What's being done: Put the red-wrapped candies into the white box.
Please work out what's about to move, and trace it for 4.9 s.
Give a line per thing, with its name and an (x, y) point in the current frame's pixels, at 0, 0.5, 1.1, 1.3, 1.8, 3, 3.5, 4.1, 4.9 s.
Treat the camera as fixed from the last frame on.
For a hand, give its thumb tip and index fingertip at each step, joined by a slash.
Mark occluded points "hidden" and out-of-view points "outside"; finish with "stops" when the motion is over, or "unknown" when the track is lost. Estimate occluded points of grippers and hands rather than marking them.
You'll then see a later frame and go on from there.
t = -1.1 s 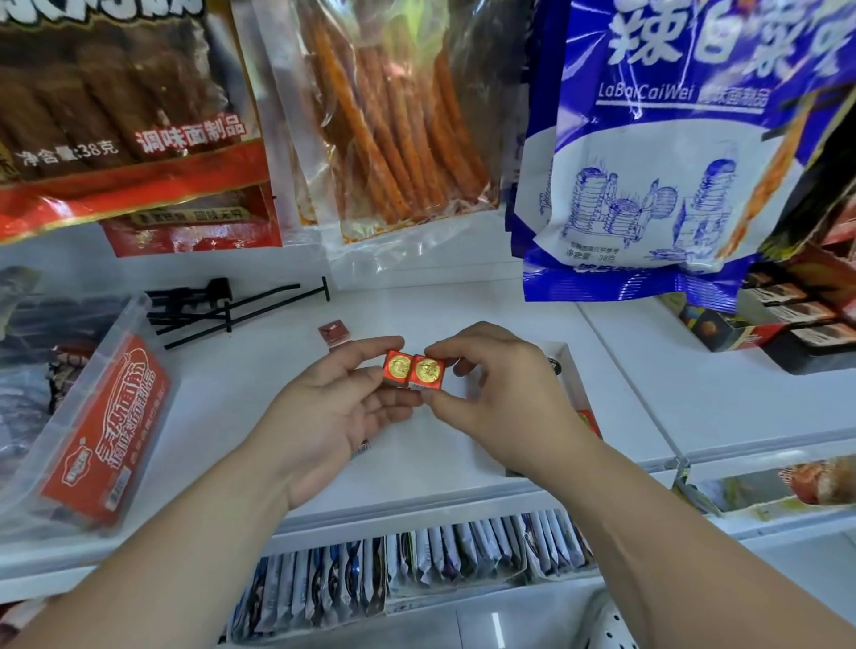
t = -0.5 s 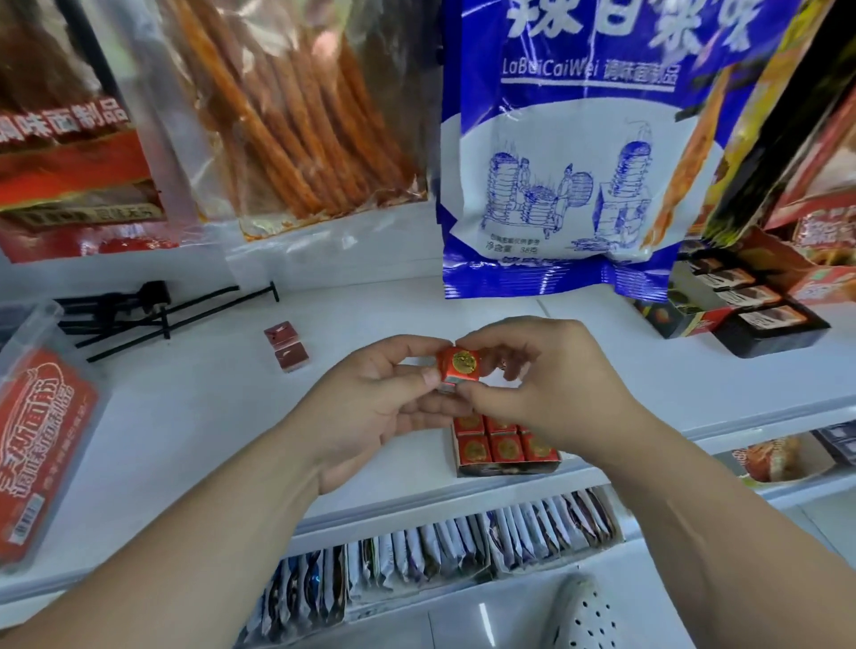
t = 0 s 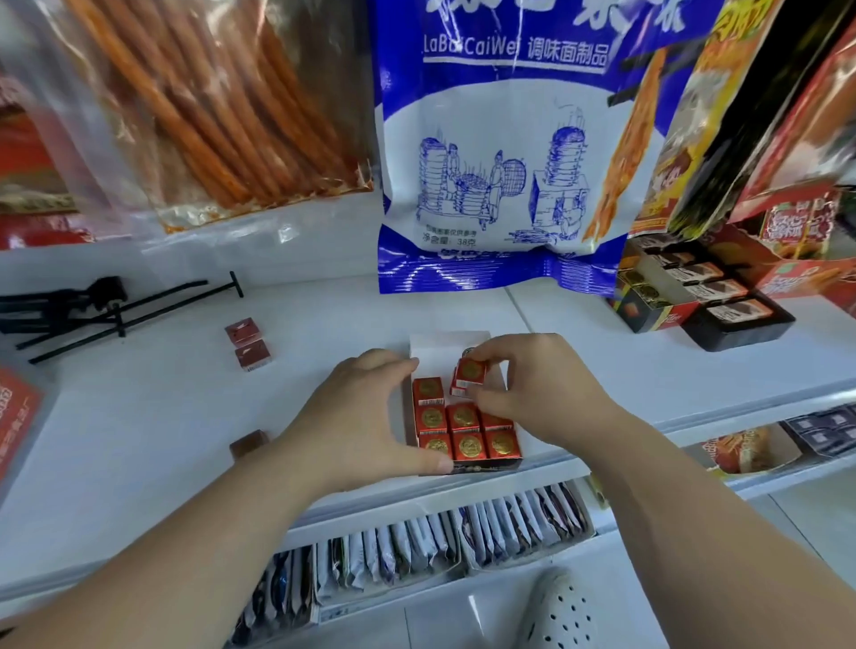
red candy with gold seal: (469, 371) (457, 389) stops
pinkish-red square candy: (250, 446) (250, 446) (250, 446) (250, 446) hidden (225, 465) (243, 475) (289, 438) hidden
pinkish-red square candy: (253, 353) (253, 353) (253, 353) (253, 353) (253, 353) (295, 457) (293, 464) (302, 432) (487, 364)
left hand: (457, 466)/(420, 353) (453, 464)/(422, 349) (350, 410)/(344, 362) (275, 481)/(280, 420) (200, 422)/(207, 407) (212, 492)/(235, 421) (244, 506)/(243, 452) (282, 472)/(294, 420) (460, 462)/(427, 355)
right hand: (468, 387)/(464, 360) (462, 407)/(464, 352) (429, 362)/(442, 327) (365, 389)/(367, 364) (265, 379)/(247, 337) (295, 475)/(295, 441) (296, 481)/(283, 450) (305, 456)/(292, 418) (479, 384)/(482, 365)

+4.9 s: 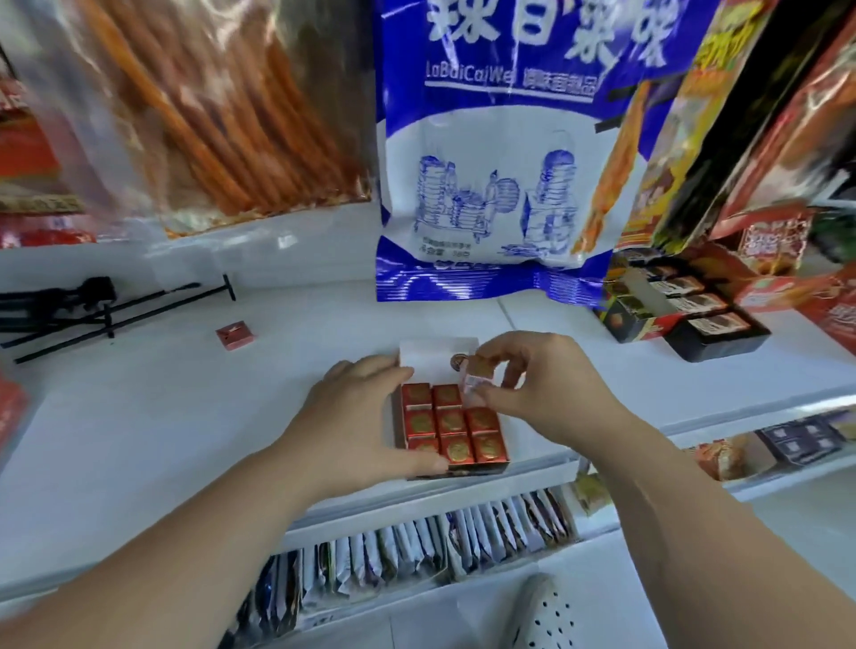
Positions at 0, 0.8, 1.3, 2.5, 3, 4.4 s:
white candy display box: (449, 408) (449, 408) (449, 408) (449, 408) (449, 408) (512, 376)
pinkish-red square candy: (477, 371) (476, 393) stops
pinkish-red square candy: (235, 336) (235, 336) hidden (455, 393) (468, 368) (528, 343)
left hand: (450, 467)/(419, 361) (433, 462)/(413, 358) (320, 336)/(285, 298) (439, 371)/(458, 394) (454, 452)/(421, 350) (521, 433)/(500, 371)
right hand: (470, 390)/(473, 371) (473, 407)/(462, 363) (461, 480)/(449, 356) (471, 410)/(462, 372) (471, 374)/(465, 360) (577, 366)/(586, 327)

